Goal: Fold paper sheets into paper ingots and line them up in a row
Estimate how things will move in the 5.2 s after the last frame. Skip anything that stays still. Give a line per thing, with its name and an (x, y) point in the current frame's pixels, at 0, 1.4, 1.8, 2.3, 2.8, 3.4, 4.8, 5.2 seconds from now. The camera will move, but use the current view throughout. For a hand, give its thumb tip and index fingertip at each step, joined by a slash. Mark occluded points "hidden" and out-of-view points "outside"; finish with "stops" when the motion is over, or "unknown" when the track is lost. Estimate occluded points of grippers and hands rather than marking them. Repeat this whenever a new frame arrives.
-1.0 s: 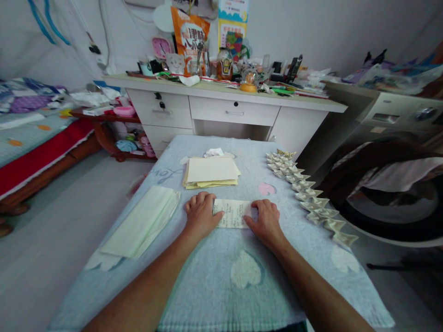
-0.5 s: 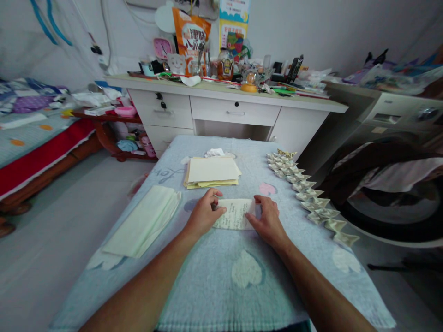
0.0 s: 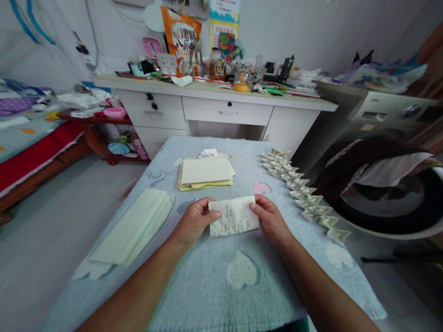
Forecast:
left hand: (223, 214)/(218, 210) (222, 209)/(219, 212) (222, 209)/(218, 213) (222, 210)/(219, 212) (222, 210)/(219, 211) (220, 207)/(216, 212) (219, 215)/(225, 219) (228, 228)/(226, 218)
right hand: (251, 205)/(249, 203) (254, 205)/(256, 207) (255, 205)/(257, 207) (255, 205)/(258, 208) (255, 204)/(257, 207) (255, 202)/(257, 207) (248, 208)/(244, 209) (239, 221)/(242, 213)

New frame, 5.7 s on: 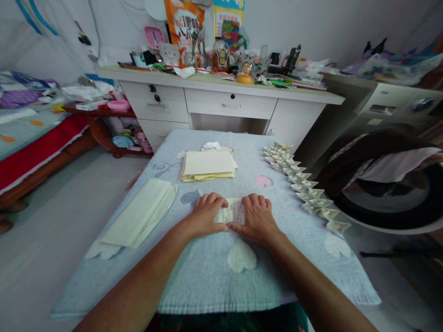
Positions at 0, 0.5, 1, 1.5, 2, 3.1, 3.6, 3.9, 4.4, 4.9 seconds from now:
folded cream paper with handwriting: (233, 212) (234, 211) (233, 212) (234, 213) (233, 213) (236, 214) (237, 193) (236, 194) (234, 197) (231, 202)
left hand: (225, 229)/(227, 209) (223, 230)/(227, 210) (220, 231)/(227, 210) (224, 226)/(227, 212) (220, 230)/(223, 208) (221, 229)/(221, 188) (230, 204)/(223, 185) (228, 201)/(228, 196) (225, 199)/(221, 190) (218, 203)/(218, 186)
right hand: (229, 223)/(243, 207) (242, 226)/(251, 192) (258, 224)/(259, 190) (233, 222)/(235, 196) (232, 228)/(236, 196) (246, 205)/(247, 203) (248, 196)/(253, 192) (246, 197)/(246, 197) (239, 217)/(242, 194) (239, 222)/(233, 220)

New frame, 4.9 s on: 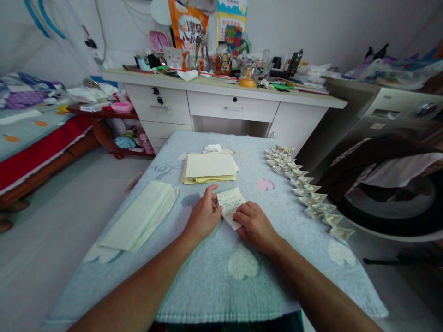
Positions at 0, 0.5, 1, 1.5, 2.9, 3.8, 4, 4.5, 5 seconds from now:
left hand: (220, 207)/(219, 189) (223, 221)/(227, 217) (226, 215)/(225, 217) (225, 214)/(225, 215) (229, 214)/(237, 212) (227, 215)/(236, 212) (226, 215)/(236, 212) (224, 215)/(236, 210) (224, 205)/(226, 188)
right hand: (241, 227)/(234, 224) (240, 226)/(240, 226) (239, 215)/(243, 220) (241, 215)/(245, 219) (241, 212)/(245, 218) (231, 215)/(243, 197) (237, 217)/(247, 191) (255, 219)/(256, 192) (243, 221)/(245, 204)

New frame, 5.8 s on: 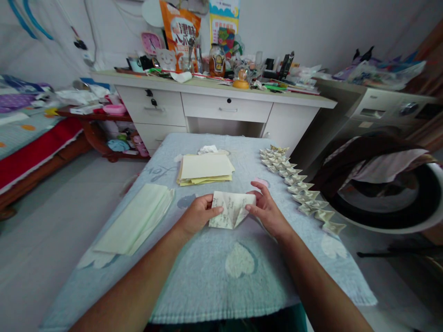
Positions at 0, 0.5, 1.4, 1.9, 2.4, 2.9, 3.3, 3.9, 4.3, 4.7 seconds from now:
left hand: (227, 211)/(228, 203) (225, 207)/(223, 193) (222, 224)/(233, 223) (230, 231)/(231, 231) (229, 226)/(226, 228) (229, 224)/(233, 226) (230, 221)/(229, 226) (227, 218)/(222, 222) (225, 213)/(221, 218) (225, 214)/(220, 218)
right hand: (246, 208)/(249, 189) (242, 208)/(244, 193) (240, 214)/(241, 195) (242, 216)/(237, 217) (240, 224)/(239, 225) (238, 225)/(237, 225) (239, 226)/(238, 225) (237, 221)/(235, 216) (236, 219)/(233, 215) (234, 218)/(233, 214)

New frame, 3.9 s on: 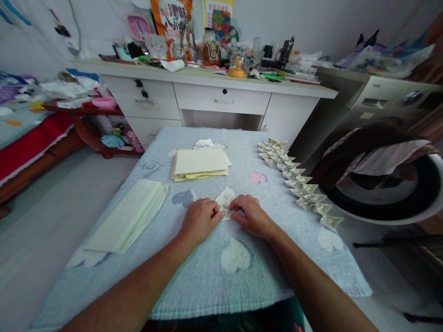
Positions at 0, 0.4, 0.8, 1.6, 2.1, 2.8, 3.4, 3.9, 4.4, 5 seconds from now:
left hand: (223, 213)/(218, 217) (221, 209)/(217, 213) (221, 210)/(216, 214) (220, 211)/(224, 207) (221, 213)/(227, 209) (221, 214)/(227, 209) (220, 215)/(225, 207) (218, 217)/(215, 213) (220, 217)/(226, 209) (216, 220)/(225, 209)
right hand: (233, 216)/(231, 212) (233, 215)/(229, 210) (231, 213)/(229, 210) (229, 213)/(228, 209) (230, 213)/(228, 209) (231, 216)/(231, 212) (226, 216)/(231, 210) (227, 215)/(231, 210) (228, 213)/(231, 209) (220, 218)/(231, 209)

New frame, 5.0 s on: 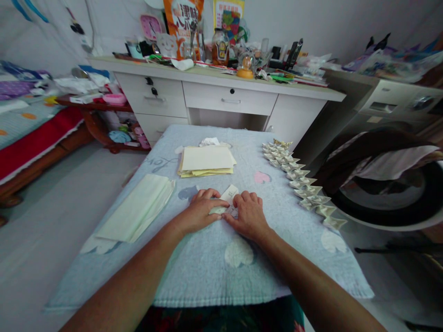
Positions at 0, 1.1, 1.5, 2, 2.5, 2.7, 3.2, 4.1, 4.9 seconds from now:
left hand: (221, 216)/(230, 206) (223, 214)/(220, 196) (224, 215)/(220, 203) (219, 197)/(208, 174) (220, 205)/(219, 202) (219, 207)/(220, 210) (221, 216)/(221, 210) (215, 212)/(223, 208) (214, 214)/(219, 213)
right hand: (224, 214)/(235, 206) (246, 207)/(236, 193) (245, 208)/(238, 205) (241, 207)/(237, 205) (229, 211)/(231, 212) stops

